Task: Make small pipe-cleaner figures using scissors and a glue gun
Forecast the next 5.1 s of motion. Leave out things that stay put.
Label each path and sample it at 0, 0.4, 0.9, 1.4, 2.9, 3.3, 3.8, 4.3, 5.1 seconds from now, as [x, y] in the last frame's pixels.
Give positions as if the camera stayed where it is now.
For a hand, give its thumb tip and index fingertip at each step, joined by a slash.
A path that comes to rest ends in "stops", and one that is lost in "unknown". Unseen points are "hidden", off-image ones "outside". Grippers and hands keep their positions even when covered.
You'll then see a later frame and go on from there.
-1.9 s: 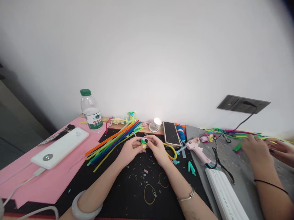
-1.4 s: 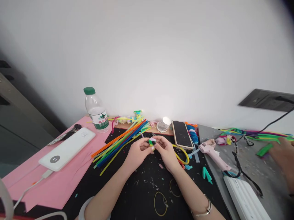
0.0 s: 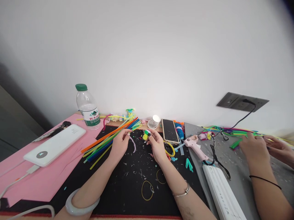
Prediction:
bunch of blue pipe cleaners: [108, 145] [108, 145] [124, 130] [141, 139] [135, 126] [147, 138] [149, 140] [148, 142] [148, 142]
left hand: [129, 134]/[132, 132] [125, 136]/[128, 130] [123, 132]/[126, 129] [138, 139]/[140, 139] [128, 131]/[133, 126] [139, 139]/[143, 139] [141, 143]/[140, 151] [144, 144]/[141, 153] [143, 144]/[139, 154]
right hand: [149, 134]/[148, 130] [145, 139]/[145, 132] [145, 139]/[144, 134] [147, 134]/[147, 135] [153, 132]/[151, 133] [149, 133]/[148, 131] [148, 135]/[146, 135] [146, 136]/[146, 139] [148, 135]/[148, 142]

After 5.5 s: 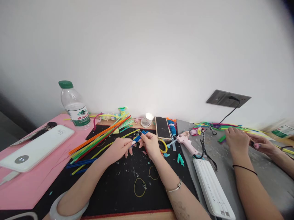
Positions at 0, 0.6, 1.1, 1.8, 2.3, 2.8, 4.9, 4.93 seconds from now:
right hand: [140, 133]/[141, 140] [140, 133]/[141, 140] [138, 134]/[139, 141] [137, 135]/[139, 142] [138, 135]/[139, 140] [137, 137]/[137, 139] [135, 140]/[132, 139] [137, 139]/[134, 139]

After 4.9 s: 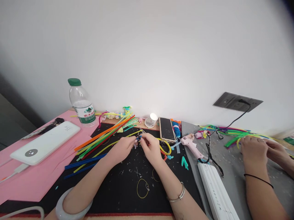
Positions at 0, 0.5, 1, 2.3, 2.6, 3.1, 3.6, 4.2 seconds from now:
left hand: [136, 140]/[135, 148] [137, 139]/[140, 142] [138, 141]/[136, 148] [134, 136]/[136, 139] [135, 136]/[135, 139] [133, 135]/[133, 140] [136, 137]/[135, 144] [135, 139]/[135, 144]
right hand: [141, 139]/[138, 139] [143, 134]/[144, 135] [145, 135]/[145, 135] [141, 138]/[142, 136] [141, 138]/[142, 133] [141, 139]/[142, 133] [140, 141]/[141, 136] [141, 138]/[141, 137]

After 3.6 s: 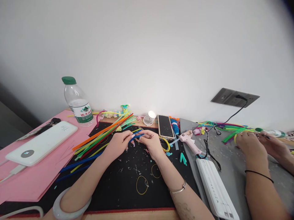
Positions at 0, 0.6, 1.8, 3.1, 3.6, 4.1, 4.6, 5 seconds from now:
bunch of blue pipe cleaners: [134, 137] [135, 137] [136, 136] [136, 137] [136, 137] [135, 138] [136, 139] [137, 143]
left hand: [134, 135]/[133, 142] [134, 137]/[133, 142] [137, 136]/[136, 137] [136, 139]/[135, 140] [135, 139]/[136, 141] [135, 141]/[135, 143] [135, 142]/[136, 144] [138, 144]/[138, 147]
right hand: [138, 139]/[139, 134] [139, 136]/[139, 135] [141, 134]/[144, 136] [140, 137]/[140, 137] [140, 138]/[139, 136] [139, 139]/[138, 139] [139, 140]/[138, 139] [139, 140]/[142, 143]

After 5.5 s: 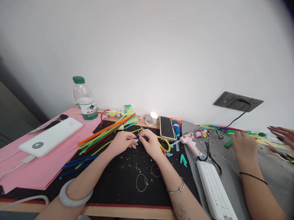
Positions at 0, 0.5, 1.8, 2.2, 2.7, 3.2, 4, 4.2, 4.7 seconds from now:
bunch of blue pipe cleaners: [137, 139] [137, 138] hidden [136, 134] [137, 134] [92, 157] [138, 138] stops

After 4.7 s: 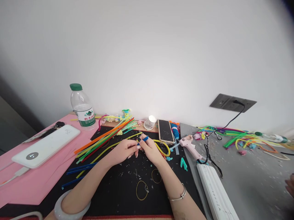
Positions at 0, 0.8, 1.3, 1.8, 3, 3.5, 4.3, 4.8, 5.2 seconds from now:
bunch of blue pipe cleaners: [138, 144] [139, 143] [134, 145] [131, 150] [128, 158] [124, 159] [134, 149] [124, 161] [124, 161]
left hand: [140, 146]/[136, 155] [139, 144]/[140, 146] [137, 140]/[137, 144] [138, 142]/[138, 148] [140, 149]/[135, 156] [140, 145]/[138, 152] [139, 152]/[140, 154] [139, 143]/[141, 150] [140, 148]/[138, 151]
right hand: [139, 140]/[141, 145] [141, 138]/[143, 141] [142, 139]/[141, 138] [140, 139]/[140, 143] [136, 143]/[134, 147] [148, 134]/[133, 137] [140, 140]/[142, 152] [139, 140]/[143, 148] [139, 140]/[142, 149]

